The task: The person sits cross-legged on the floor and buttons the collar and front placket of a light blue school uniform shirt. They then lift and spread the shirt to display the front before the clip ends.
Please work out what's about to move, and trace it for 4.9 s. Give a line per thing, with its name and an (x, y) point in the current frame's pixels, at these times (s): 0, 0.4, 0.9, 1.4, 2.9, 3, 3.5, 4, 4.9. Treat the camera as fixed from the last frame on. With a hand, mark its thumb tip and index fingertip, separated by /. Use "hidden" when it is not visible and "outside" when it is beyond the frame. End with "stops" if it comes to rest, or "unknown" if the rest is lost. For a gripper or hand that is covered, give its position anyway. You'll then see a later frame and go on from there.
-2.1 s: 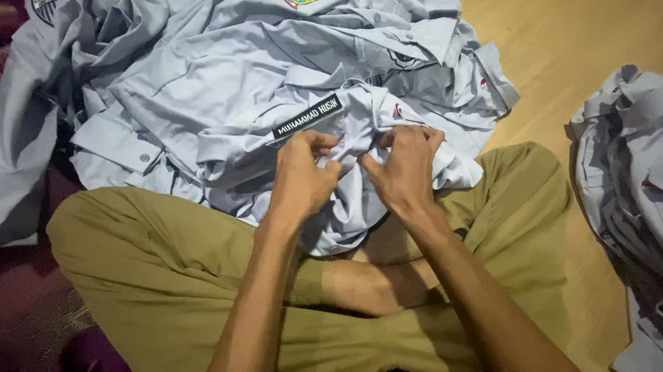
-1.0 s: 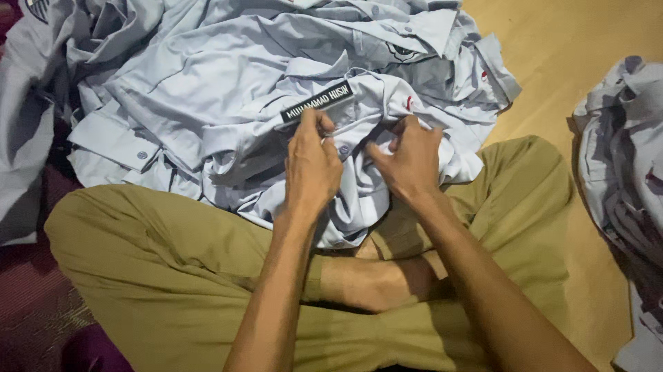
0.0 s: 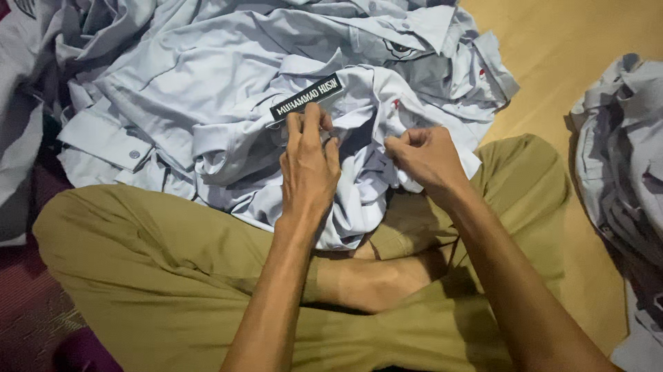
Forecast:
left hand: (333, 141)/(327, 126) (336, 151)/(331, 130) (335, 151)/(330, 145) (366, 115)/(363, 109) (360, 123)/(364, 127) (360, 121)/(364, 125) (355, 122)/(365, 125) (357, 122)/(367, 130) (360, 124)/(372, 131)
right hand: (383, 143)/(394, 161) (374, 164)/(373, 158) (383, 137)/(382, 140) (374, 100)/(367, 82) (377, 109)/(401, 139) (376, 104)/(380, 130) (369, 115)/(377, 123) (366, 119)/(380, 127) (372, 125)/(381, 138)

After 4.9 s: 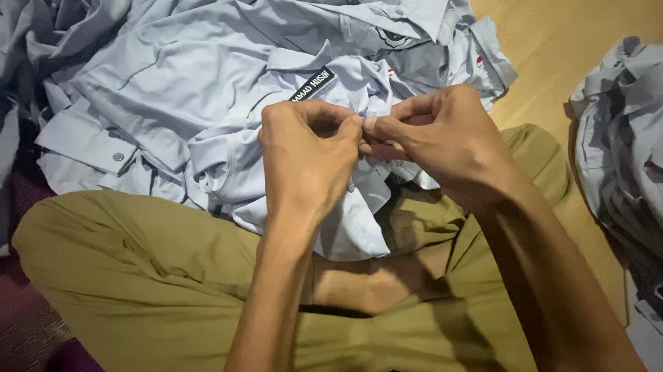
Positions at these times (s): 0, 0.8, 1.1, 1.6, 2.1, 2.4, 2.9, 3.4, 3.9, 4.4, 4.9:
right hand: (364, 122)/(374, 136) (363, 116)/(384, 136) (399, 129)/(377, 123) (364, 119)/(374, 129) (372, 121)/(380, 133) (369, 117)/(375, 126) (364, 122)/(378, 132) (370, 119)/(378, 137) (368, 117)/(374, 136) (368, 115)/(374, 129) (369, 131)/(372, 139)

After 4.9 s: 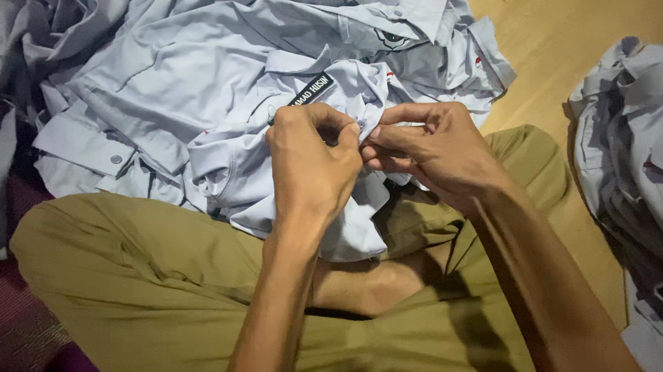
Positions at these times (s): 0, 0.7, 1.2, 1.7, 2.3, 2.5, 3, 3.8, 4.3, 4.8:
light blue uniform shirt with black name tag: (334, 155) (334, 156) (334, 158) (332, 156) (337, 157) (334, 158) (336, 156) (338, 141) (339, 144) (342, 145)
left hand: (350, 129)/(356, 134) (350, 113)/(352, 148) (345, 115)/(349, 146) (342, 114)/(347, 135) (354, 118)/(356, 142) (345, 115)/(349, 144) (355, 126)/(361, 123) (326, 79)/(322, 79) (355, 158)/(325, 145) (351, 171)/(339, 172)
right hand: (368, 134)/(371, 142) (351, 137)/(355, 126) (347, 131)/(354, 133) (349, 130)/(355, 134) (358, 120)/(371, 134) (364, 124)/(397, 78) (369, 121)/(384, 133) (390, 108)/(384, 100) (382, 127)/(382, 119) (380, 149)/(380, 145)

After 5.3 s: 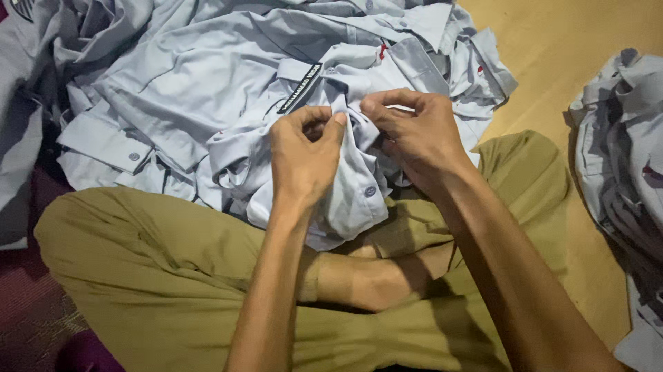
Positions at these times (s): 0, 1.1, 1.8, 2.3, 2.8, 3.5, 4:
left hand: (340, 120)/(340, 121) (350, 114)/(353, 121) (347, 116)/(356, 131) (348, 120)/(353, 141) (347, 122)/(341, 129) (350, 125)/(347, 132) (349, 123)/(340, 129)
right hand: (362, 103)/(370, 103) (371, 103)/(375, 121) (361, 112)/(373, 122) (361, 115)/(364, 128) (362, 118)/(363, 136) (364, 116)/(362, 130) (365, 115)/(363, 128)

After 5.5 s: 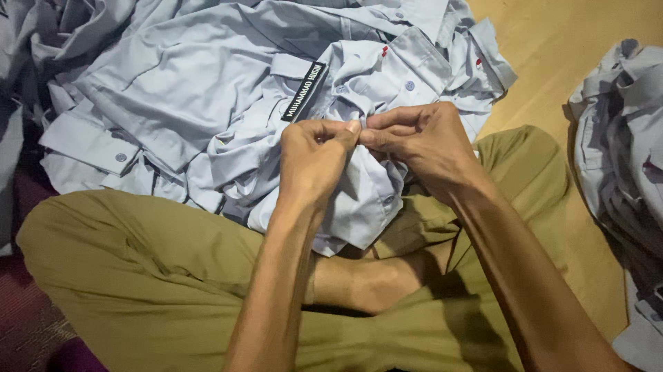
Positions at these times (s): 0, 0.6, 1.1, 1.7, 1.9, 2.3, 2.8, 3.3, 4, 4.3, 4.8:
left hand: (357, 125)/(361, 133) (351, 133)/(355, 145) (354, 131)/(357, 140) (355, 124)/(356, 131) (348, 119)/(353, 128) (346, 122)/(351, 131) (350, 120)/(352, 130) (347, 120)/(351, 125) (348, 115)/(350, 122) (347, 116)/(353, 121) (349, 124)/(358, 124)
right hand: (360, 140)/(365, 127) (346, 138)/(359, 129) (357, 127)/(359, 133) (354, 129)/(359, 134) (360, 138)/(370, 123) (362, 129)/(364, 125) (362, 126)/(366, 133) (356, 127)/(363, 133) (356, 122)/(360, 127) (355, 126)/(362, 133) (372, 126)/(372, 125)

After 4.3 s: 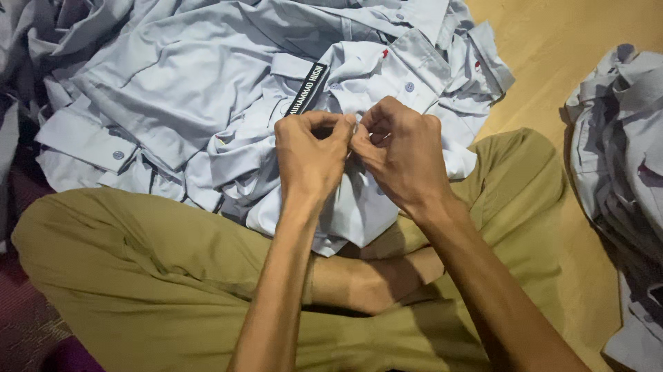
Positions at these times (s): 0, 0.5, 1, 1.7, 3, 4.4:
left hand: (347, 116)/(353, 122) (350, 125)/(358, 125) (351, 124)/(355, 129) (360, 136)/(362, 127) (358, 127)/(357, 126) (331, 66)/(328, 48)
right hand: (355, 127)/(363, 134) (373, 127)/(373, 126) (360, 126)/(365, 133) (369, 129)/(366, 131) (367, 127)/(367, 128) (354, 111)/(367, 91)

